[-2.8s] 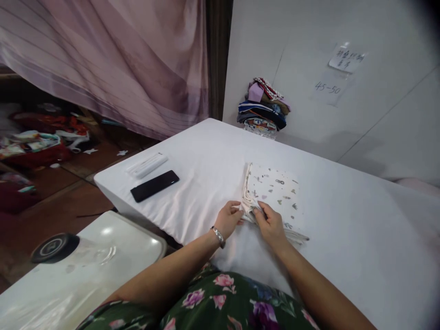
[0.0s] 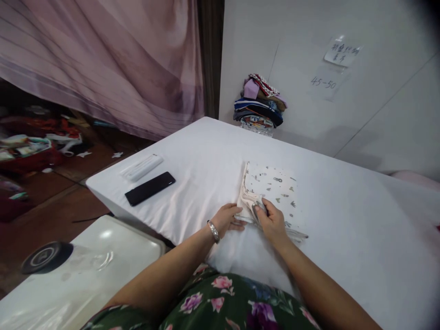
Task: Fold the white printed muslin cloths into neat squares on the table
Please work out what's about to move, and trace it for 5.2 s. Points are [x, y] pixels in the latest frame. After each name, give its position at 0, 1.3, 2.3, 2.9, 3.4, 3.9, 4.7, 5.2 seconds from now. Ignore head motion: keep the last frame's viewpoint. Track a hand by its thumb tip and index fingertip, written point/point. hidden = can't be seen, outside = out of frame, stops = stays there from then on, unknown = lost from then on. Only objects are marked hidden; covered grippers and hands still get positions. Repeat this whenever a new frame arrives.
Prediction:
folded white printed muslin cloth stack: [270, 196] [270, 196] [270, 196] [270, 195] [280, 183] [297, 113] [268, 171] [266, 173]
left hand: [247, 207]/[243, 208] [248, 210]/[246, 213] [240, 201]/[244, 206] [239, 201]/[245, 206] [243, 176]/[248, 184] [265, 90]/[271, 96] [245, 177]/[239, 178] [258, 183]/[255, 171]
right hand: [257, 207]/[255, 202] [257, 208]/[254, 205] [303, 230]/[302, 220] [299, 218]/[289, 230] [326, 202]/[307, 204] [340, 115]/[325, 118] [294, 190]/[287, 198] [270, 188]/[273, 177]

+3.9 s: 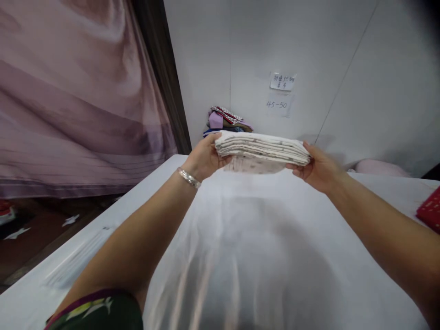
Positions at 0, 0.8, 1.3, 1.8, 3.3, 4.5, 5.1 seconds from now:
folded white printed muslin cloth stack: [261, 151] [252, 210] [252, 211] [247, 215] [249, 214] [253, 211] [253, 214]
left hand: [222, 137]/[230, 140] [228, 227]/[223, 228] [245, 228]/[239, 211] [230, 197]/[227, 198] unknown
right hand: [302, 146]/[290, 149] [285, 227]/[281, 236] [260, 231]/[260, 212] [249, 205]/[253, 191] [253, 202]/[256, 193] [234, 246]/[232, 227] [234, 245]/[230, 233]

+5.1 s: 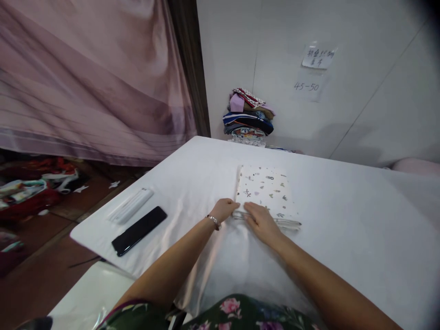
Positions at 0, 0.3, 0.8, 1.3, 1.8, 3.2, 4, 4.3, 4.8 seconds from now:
left hand: [241, 204]/[234, 211] [240, 204]/[233, 212] [247, 210]/[249, 201] [247, 217]/[248, 204] [258, 198]/[254, 189] [243, 177]/[237, 179] [281, 226]/[283, 200] [280, 211]/[289, 195] [273, 188]/[278, 182]
right hand: [245, 217]/[242, 207] [248, 212]/[244, 211] [248, 218]/[246, 218] [295, 229]/[288, 221] [277, 199]/[276, 191] [285, 193]/[292, 187] [290, 202]/[292, 196] [291, 195]/[293, 190] [282, 196]/[296, 179]

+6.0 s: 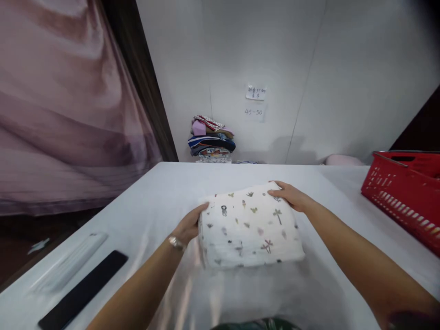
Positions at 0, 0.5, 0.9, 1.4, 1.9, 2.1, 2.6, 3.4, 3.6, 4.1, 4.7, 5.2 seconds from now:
folded white printed muslin cloth stack: [249, 226] [246, 216] [240, 217] [241, 218] [239, 220] [240, 220] [238, 218] [238, 218] [239, 218] [240, 217] [243, 216] [244, 216]
left hand: [211, 205]/[216, 206] [218, 198]/[216, 202] [210, 203]/[211, 211] [212, 222]/[212, 224] [211, 224]/[213, 227] [211, 224]/[214, 227] [215, 221]/[214, 227] [218, 238]/[218, 233] [218, 242]/[220, 236] [212, 242]/[218, 240] [218, 242]/[218, 240] [217, 241]/[220, 241]
right hand: [270, 192]/[268, 184] [260, 194]/[264, 190] [248, 201]/[246, 199] [213, 217]/[217, 221] [215, 219]/[216, 223] [213, 218]/[215, 222] [218, 221]/[216, 218] [246, 234]/[241, 234] [245, 234]/[241, 234] [242, 240]/[237, 239] [284, 232]/[285, 219] [288, 231]/[283, 223]

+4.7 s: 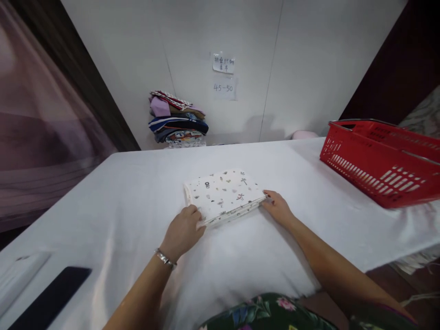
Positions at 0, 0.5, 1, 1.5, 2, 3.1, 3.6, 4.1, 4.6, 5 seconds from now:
left hand: [201, 225]/[201, 223] [200, 225]/[203, 225] [201, 232]/[201, 233] [195, 210]/[193, 216] [192, 203]/[190, 209] [202, 197]/[196, 189] [209, 186]/[200, 179] [194, 186]/[192, 183] [197, 229]/[197, 233] [200, 233]/[199, 236]
right hand: [264, 202]/[263, 191] [267, 201]/[262, 194] [266, 203]/[263, 196] [218, 224]/[212, 208] [216, 232]/[206, 218] [229, 183]/[231, 174] [230, 176]/[232, 169] [232, 180]/[231, 173] [202, 224]/[201, 223] [202, 221]/[203, 224]

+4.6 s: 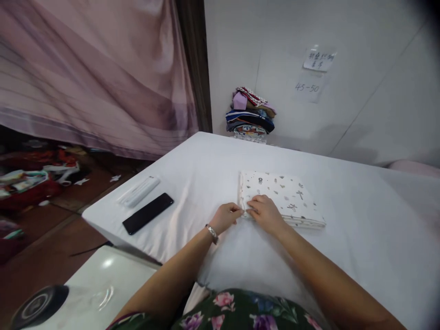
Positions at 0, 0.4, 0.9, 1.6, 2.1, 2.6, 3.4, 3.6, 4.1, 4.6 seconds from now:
right hand: [248, 209]/[247, 208] [249, 207]/[248, 210] [248, 209]/[245, 211] [252, 206]/[250, 209] [249, 213]/[245, 210] [253, 207]/[250, 207] [253, 205]/[252, 203] [254, 204]/[253, 202] [252, 207]/[250, 205] [249, 212]/[246, 207]

